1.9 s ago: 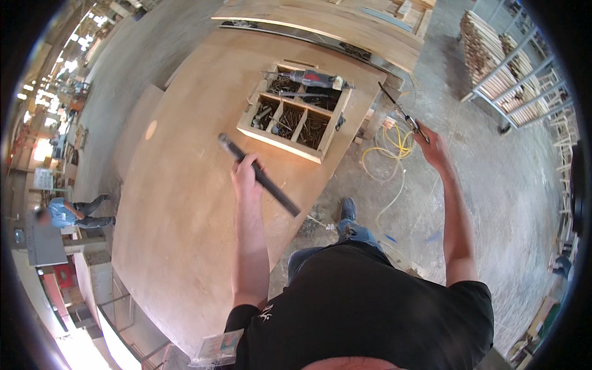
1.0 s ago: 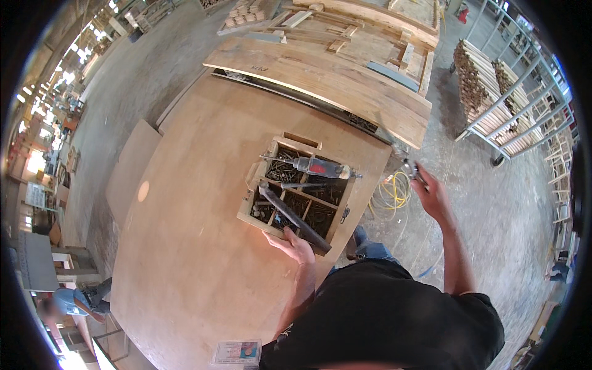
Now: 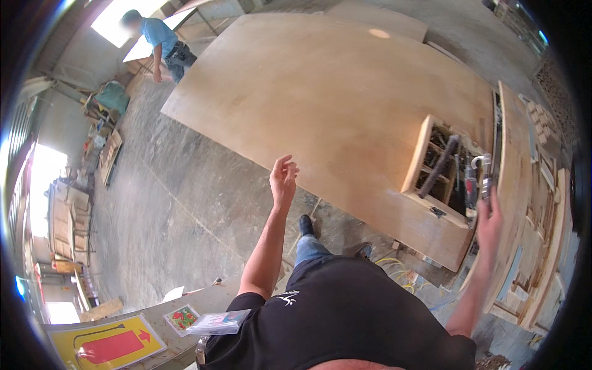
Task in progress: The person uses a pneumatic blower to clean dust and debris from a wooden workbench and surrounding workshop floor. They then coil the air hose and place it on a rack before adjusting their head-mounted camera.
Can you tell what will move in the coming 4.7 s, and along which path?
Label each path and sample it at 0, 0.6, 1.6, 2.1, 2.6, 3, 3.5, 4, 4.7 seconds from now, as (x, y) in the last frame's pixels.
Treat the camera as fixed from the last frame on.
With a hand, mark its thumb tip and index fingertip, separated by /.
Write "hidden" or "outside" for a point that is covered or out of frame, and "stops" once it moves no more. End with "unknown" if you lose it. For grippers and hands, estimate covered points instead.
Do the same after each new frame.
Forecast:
pneumatic blow gun: (487, 183) (245, 142) (245, 60) (247, 76) (252, 110) (211, 110) (226, 80) (234, 97) (223, 105)
left hand: (293, 164)/(291, 157) (201, 152)/(201, 148) (202, 102)/(197, 97) (207, 90)/(205, 85) (213, 86)/(212, 77) (208, 88)/(203, 84) (219, 83)/(215, 76) (244, 86)/(245, 74) (246, 82)/(244, 74)
right hand: (483, 202)/(492, 187) (249, 152)/(254, 142) (245, 65)/(248, 65) (245, 81)/(251, 77) (240, 121)/(252, 118) (211, 115)/(219, 108) (224, 84)/(231, 80) (226, 103)/(239, 100) (217, 110)/(229, 109)

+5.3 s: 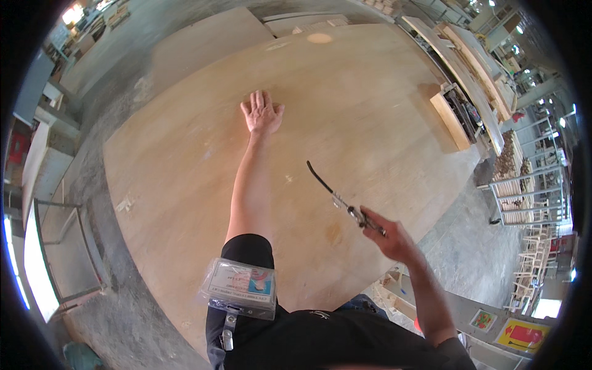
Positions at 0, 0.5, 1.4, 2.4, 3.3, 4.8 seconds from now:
pneumatic blow gun: (352, 212) (391, 216) (483, 196) (510, 200) (502, 208) (477, 90)
clear air hose with blue end: hidden (405, 301) hidden (496, 270) hidden (516, 185)
left hand: (279, 105)/(263, 91) (289, 96)/(271, 84) (364, 222)/(357, 204) (447, 157)/(450, 142) (466, 159)/(464, 142) (411, 108)/(406, 95)
right hand: (366, 232)/(366, 209) (400, 232)/(403, 215) (483, 212)/(481, 198) (509, 202)/(510, 196) (509, 215)/(504, 204) (486, 100)/(478, 93)

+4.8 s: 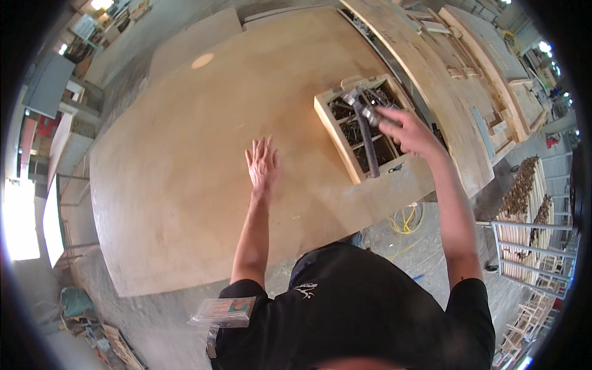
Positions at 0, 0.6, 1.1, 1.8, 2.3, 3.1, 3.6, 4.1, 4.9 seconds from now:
pneumatic blow gun: (368, 111) (373, 84) (400, 91) (320, 104) (332, 125) (437, 271) (475, 265) (504, 260) (518, 215)
clear air hose with blue end: (418, 277) (400, 210) (396, 171) hidden hidden hidden hidden hidden hidden
left hand: (276, 153)/(269, 138) (298, 66)/(288, 53) (329, 38)/(318, 28) (254, 46)/(246, 41) (310, 134)/(330, 134) (420, 282)/(443, 278) (405, 323)/(398, 331) (419, 216)/(423, 208) (427, 226)/(422, 221)
right hand: (383, 125)/(380, 112) (389, 102)/(390, 86) (406, 109)/(411, 94) (331, 117)/(332, 99) (346, 157)/(352, 127) (456, 259)/(448, 256) (495, 263)/(489, 254) (520, 258)/(516, 254) (535, 219)/(529, 216)

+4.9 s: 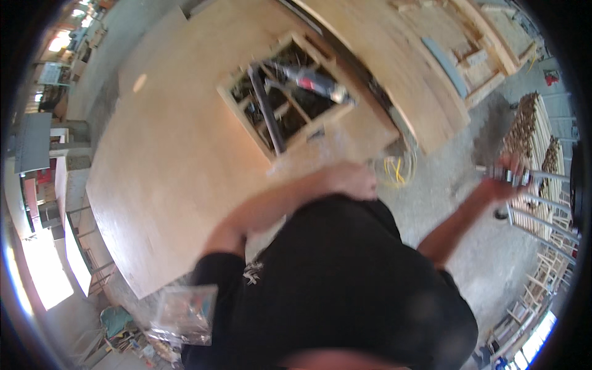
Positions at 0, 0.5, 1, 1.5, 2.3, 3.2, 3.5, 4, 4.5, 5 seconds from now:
pneumatic blow gun: (504, 175) (498, 193) (513, 190) (523, 187) (311, 43) (318, 80) (366, 191) (374, 124) (318, 91) (362, 122)
clear air hose with blue end: hidden hidden hidden hidden (394, 171) (302, 190) (271, 225) (277, 209) (281, 191) (287, 217)
left hand: (373, 198)/(371, 190) (354, 208)/(359, 203) (252, 158)/(260, 146) (282, 180)/(286, 171) (294, 28)/(304, 37) (307, 65)/(308, 77) (351, 186)/(339, 192) (366, 121)/(357, 128) (310, 62)/(313, 81) (357, 125)/(351, 137)
right hand: (530, 181)/(520, 177) (527, 186)/(520, 175) (510, 187)/(512, 187) (498, 150)/(500, 144) (359, 97)/(357, 90) (346, 41)/(348, 35) (442, 39)/(441, 35) (420, 53)/(418, 48) (380, 66)/(375, 44) (412, 32)/(407, 25)

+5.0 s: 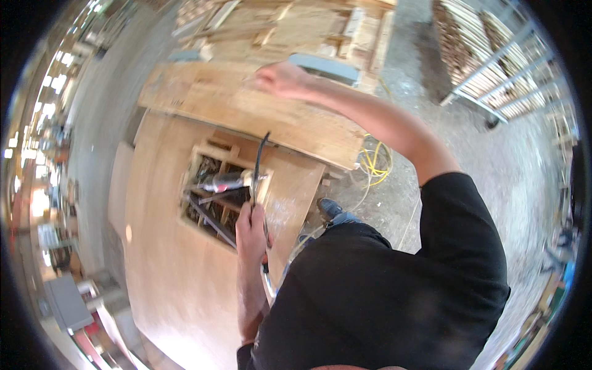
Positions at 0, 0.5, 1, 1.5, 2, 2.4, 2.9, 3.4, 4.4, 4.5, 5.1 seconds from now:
pneumatic blow gun: (256, 208) (255, 217) (191, 193) (210, 173) (219, 178) (219, 178) hidden hidden hidden hidden hidden
clear air hose with blue end: (271, 288) (287, 288) (311, 238) (319, 229) (326, 221) (326, 221) hidden hidden hidden hidden hidden
left hand: (263, 205)/(266, 215) (259, 211)/(266, 221) (185, 188)/(195, 184) (210, 201)/(203, 194) (211, 223)/(209, 215) (352, 220)/(335, 192) (488, 183)/(484, 180) (540, 201)/(538, 201) (520, 269)/(519, 265) (523, 283)/(523, 280) (515, 315)/(516, 310)
right hand: (260, 83)/(256, 77) (238, 103)/(233, 97) (231, 202)/(233, 195) (237, 176)/(232, 171) (288, 190)/(284, 171) (427, 225)/(440, 210) (540, 226)/(539, 213) (475, 273)/(468, 275) (482, 326)/(479, 327) (481, 329)/(479, 329) (477, 349)/(476, 348)

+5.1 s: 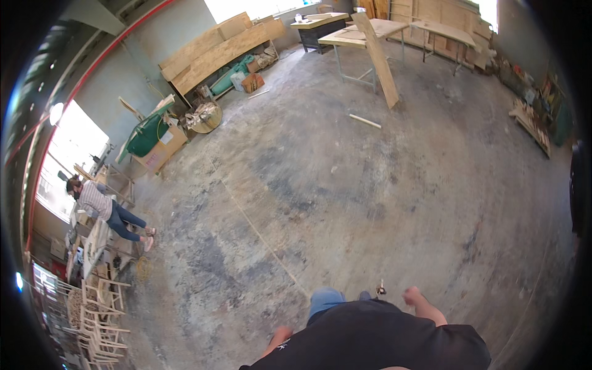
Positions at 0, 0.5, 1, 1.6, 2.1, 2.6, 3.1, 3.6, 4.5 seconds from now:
left hand: (298, 324)/(293, 327) (282, 229)/(280, 233) (291, 101)/(293, 105) (279, 65)/(282, 67) (280, 51)/(282, 52) (277, 41)/(278, 42) (277, 36)/(278, 37) (268, 24)/(268, 24) (259, 19)/(259, 21)
right hand: (406, 296)/(405, 296) (369, 176)/(368, 177) (345, 112)/(346, 112) (289, 62)/(289, 65) (286, 50)/(287, 52) (281, 41)/(281, 43) (284, 34)/(285, 35) (281, 26)/(282, 27) (270, 15)/(271, 15)

